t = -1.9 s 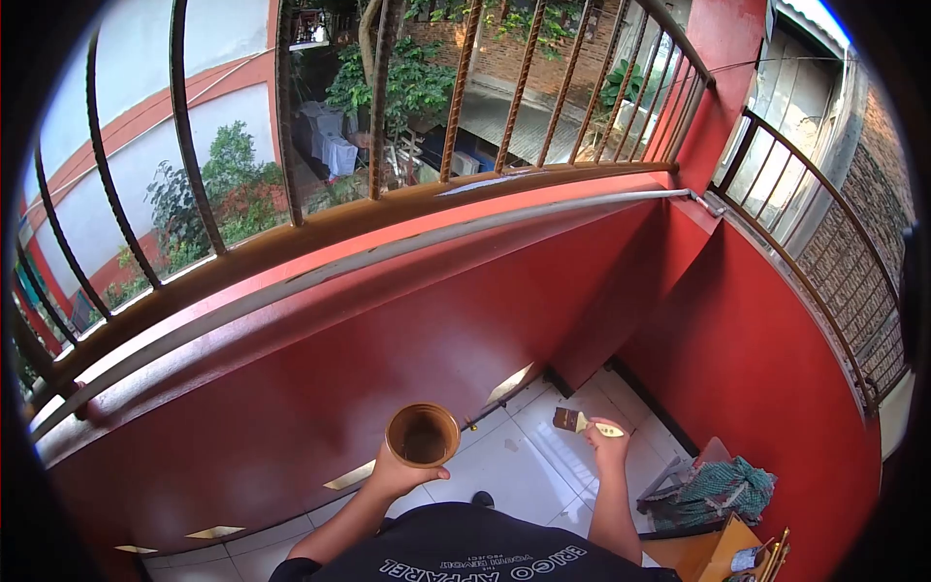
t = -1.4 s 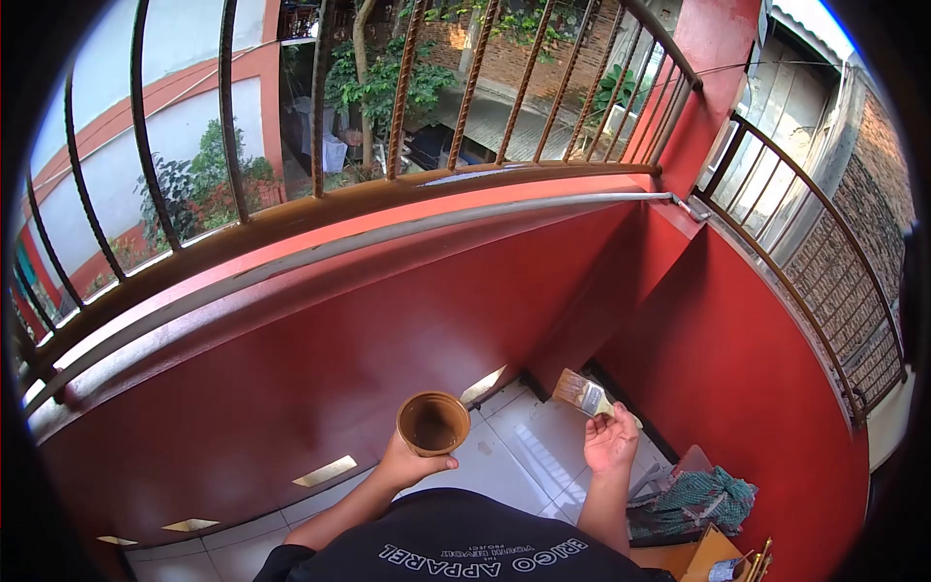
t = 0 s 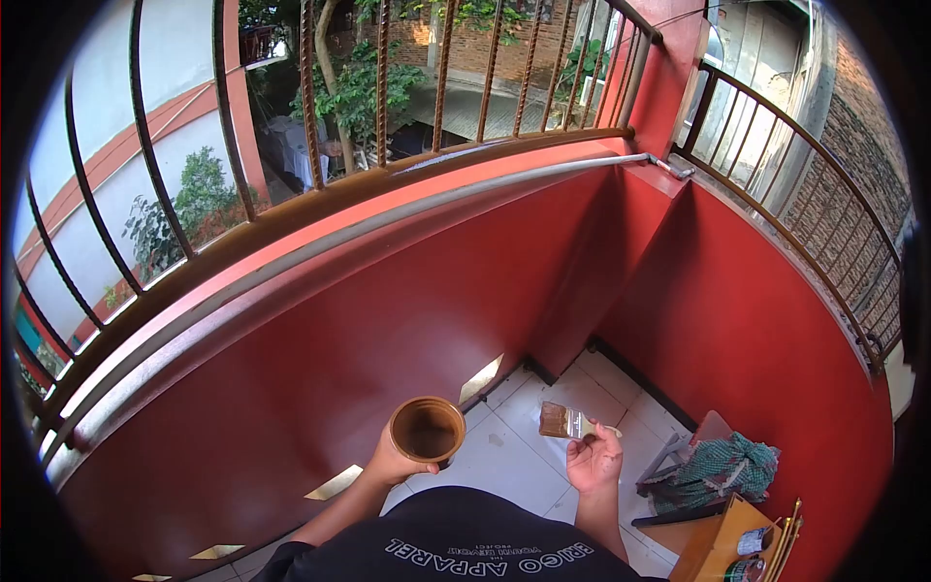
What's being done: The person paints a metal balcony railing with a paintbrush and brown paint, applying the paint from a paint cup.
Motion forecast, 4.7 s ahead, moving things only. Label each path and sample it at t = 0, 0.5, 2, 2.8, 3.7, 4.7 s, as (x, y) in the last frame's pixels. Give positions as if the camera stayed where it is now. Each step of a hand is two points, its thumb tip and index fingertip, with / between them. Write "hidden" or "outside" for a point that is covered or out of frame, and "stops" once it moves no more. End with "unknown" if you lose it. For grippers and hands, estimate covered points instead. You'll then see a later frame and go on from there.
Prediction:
cup of brown paint: (426, 431) (323, 442) (335, 449) (319, 443) (305, 438) (320, 434)
paintbrush with pale yellow handle: (576, 425) (471, 439) (306, 422) (299, 437) (333, 452) (279, 425)
left hand: (440, 472)/(432, 407) (342, 483)/(330, 419) (357, 470)/(313, 415) (339, 473)/(306, 414) (321, 478)/(303, 411) (341, 454)/(292, 408)
right hand: (602, 424)/(595, 423) (502, 437)/(492, 429) (309, 412)/(304, 408) (311, 436)/(295, 430) (353, 478)/(339, 467) (281, 420)/(275, 417)

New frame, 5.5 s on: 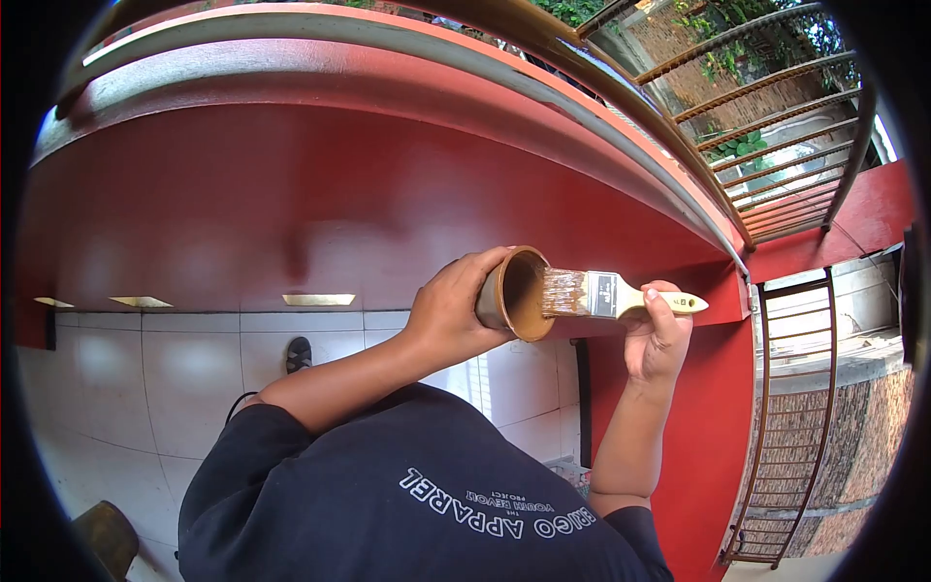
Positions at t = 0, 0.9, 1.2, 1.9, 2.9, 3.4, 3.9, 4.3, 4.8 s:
cup of brown paint: (515, 294) (498, 266) (455, 259) (490, 262) (458, 259) (469, 267) (468, 272) (457, 267) (454, 271)
paintbrush with pale yellow handle: (617, 295) (667, 258) (742, 163) (708, 143) (733, 123) (705, 141) (740, 146) (773, 130) (732, 131)
left hand: (520, 327)/(512, 250) (509, 343)/(515, 241) (464, 333)/(470, 233) (511, 327)/(498, 233) (481, 315)/(476, 239) (497, 329)/(479, 240) (492, 331)/(482, 241) (482, 326)/(473, 241) (471, 330)/(466, 243)
right hand: (653, 291)/(652, 284) (692, 286)/(687, 275) (760, 197)/(761, 186) (704, 159)/(720, 152) (748, 147)/(749, 139) (699, 167)/(709, 155) (734, 162)/(748, 154) (783, 147)/(785, 144) (724, 146)/(739, 140)

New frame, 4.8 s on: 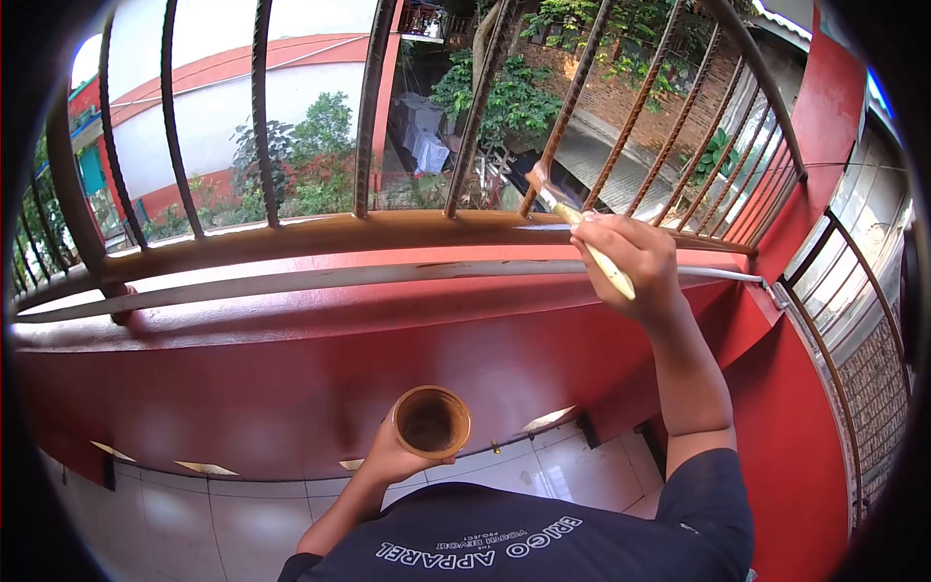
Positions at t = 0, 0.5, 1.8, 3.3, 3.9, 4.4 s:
cup of brown paint: (431, 422) (432, 424) (434, 428) (408, 420) (459, 419) (459, 422)
paintbrush with pale yellow handle: (577, 224) (620, 196) (587, 222) (555, 210) (658, 90) (659, 113)
left hand: (456, 462)/(435, 400) (458, 463)/(435, 402) (460, 461)/(440, 403) (420, 465)/(416, 398) (479, 458)/(465, 395) (480, 461)/(465, 397)
right hand: (581, 240)/(583, 230) (625, 205)/(632, 195) (589, 235)/(592, 219) (561, 221)/(562, 208) (659, 103)/(661, 93) (660, 127)/(668, 120)

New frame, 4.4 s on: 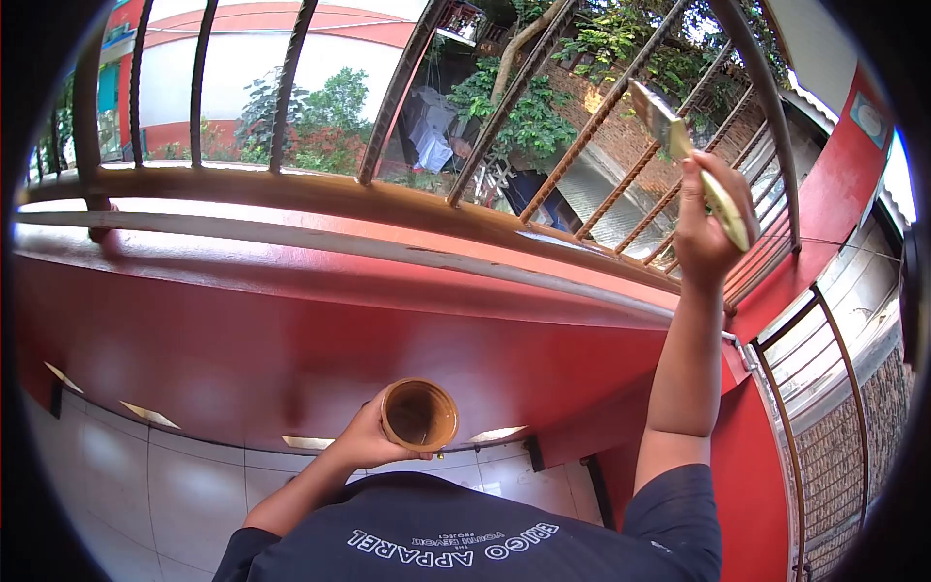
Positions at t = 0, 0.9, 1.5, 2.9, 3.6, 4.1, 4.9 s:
cup of brown paint: (417, 416) (415, 419) (457, 423) (474, 408) (464, 390) (422, 396) (379, 390)
paintbrush with pale yellow handle: (684, 150) (681, 150) (626, 360) (541, 390) (592, 382) (622, 203) (606, 242)
left hand: (433, 460)/(428, 393) (427, 466)/(424, 398) (466, 471)/(458, 396) (488, 444)/(474, 382) (479, 434)/(460, 366) (444, 449)/(428, 379) (405, 440)/(389, 378)
right hand: (682, 163)/(691, 158) (683, 161)/(693, 156) (652, 371)/(662, 361) (555, 392)/(555, 384) (622, 387)/(624, 375) (650, 220)/(646, 212) (603, 255)/(615, 247)

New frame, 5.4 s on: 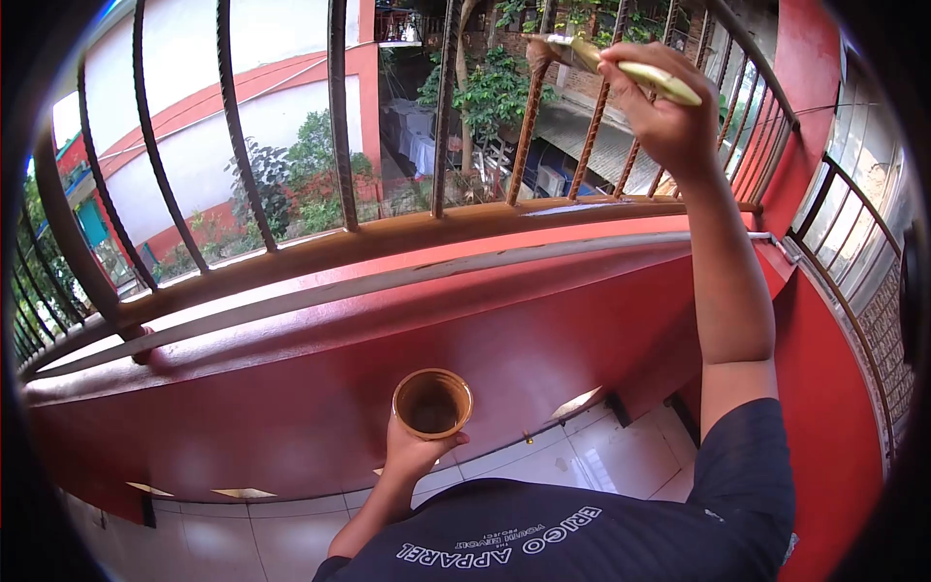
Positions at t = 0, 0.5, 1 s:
paintbrush with pale yellow handle: (602, 63) (584, 138) (558, 179)
right hand: (606, 69)/(609, 55) (590, 153)/(588, 139) (566, 194)/(562, 179)

